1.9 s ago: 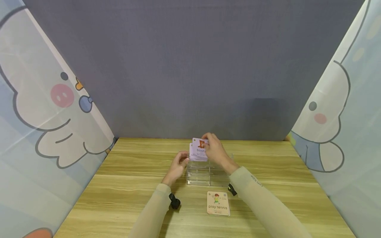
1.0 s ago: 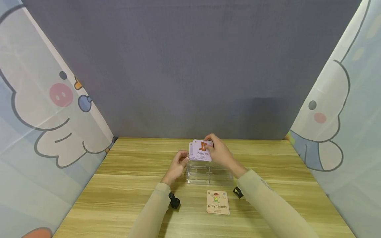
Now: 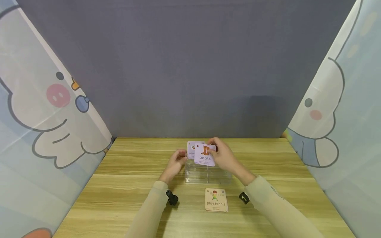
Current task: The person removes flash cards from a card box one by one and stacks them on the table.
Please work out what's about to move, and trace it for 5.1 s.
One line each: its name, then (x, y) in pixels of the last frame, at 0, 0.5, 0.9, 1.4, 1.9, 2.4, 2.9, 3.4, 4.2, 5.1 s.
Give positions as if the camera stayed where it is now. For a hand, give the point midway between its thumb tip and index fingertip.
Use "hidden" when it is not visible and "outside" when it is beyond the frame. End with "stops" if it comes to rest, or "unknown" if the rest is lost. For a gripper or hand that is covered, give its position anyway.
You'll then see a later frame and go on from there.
purple boots flash card: (205, 155) (208, 159) (211, 162) (215, 167) (216, 170) (217, 176) (217, 182) (217, 187) (216, 195) (216, 198)
right hand: (208, 149) (211, 154) (215, 157) (218, 161) (219, 165) (221, 171) (220, 177) (220, 183) (218, 191) (217, 194)

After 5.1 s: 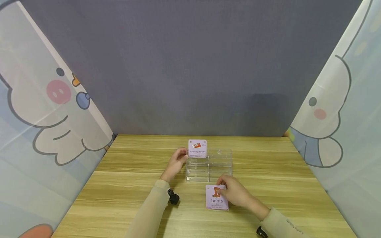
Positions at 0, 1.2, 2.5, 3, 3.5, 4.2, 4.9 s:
right hand: (218, 193) (218, 196) (214, 179) (212, 171) (210, 162) (206, 152) (203, 141)

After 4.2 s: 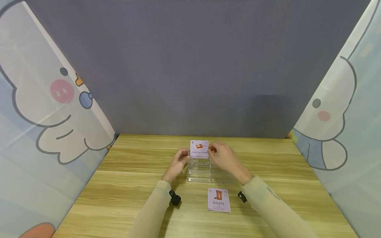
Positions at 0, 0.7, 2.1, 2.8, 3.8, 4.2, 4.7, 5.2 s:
right hand: (208, 153) (205, 142) (202, 145) (203, 143) (205, 141) stops

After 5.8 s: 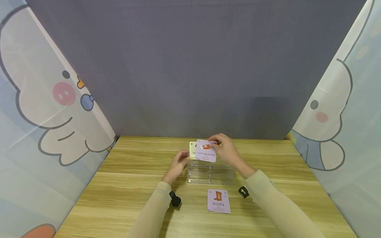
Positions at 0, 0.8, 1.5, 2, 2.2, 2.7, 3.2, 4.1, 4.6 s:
purple running shoes flash card: (206, 151) (209, 154) (212, 157) (214, 159) (214, 160) (216, 164) (218, 169) (219, 179) (219, 182)
right hand: (209, 145) (213, 148) (216, 150) (218, 152) (218, 153) (219, 157) (222, 163) (222, 174) (223, 177)

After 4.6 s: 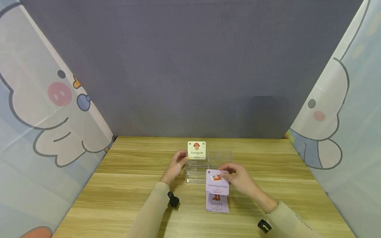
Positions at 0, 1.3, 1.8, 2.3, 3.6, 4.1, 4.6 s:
purple running shoes flash card: (217, 182) (217, 192) (217, 197) (217, 199) stops
right hand: (221, 177) (220, 187) (219, 192) (219, 194) (221, 195) (221, 189) (218, 178)

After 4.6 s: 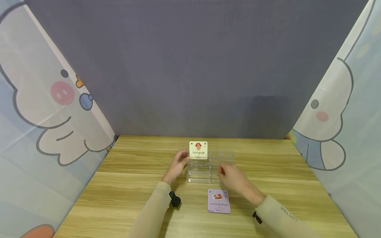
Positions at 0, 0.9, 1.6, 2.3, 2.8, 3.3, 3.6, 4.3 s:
right hand: (220, 178) (216, 164) (212, 152) (208, 145) (205, 142) (201, 143) stops

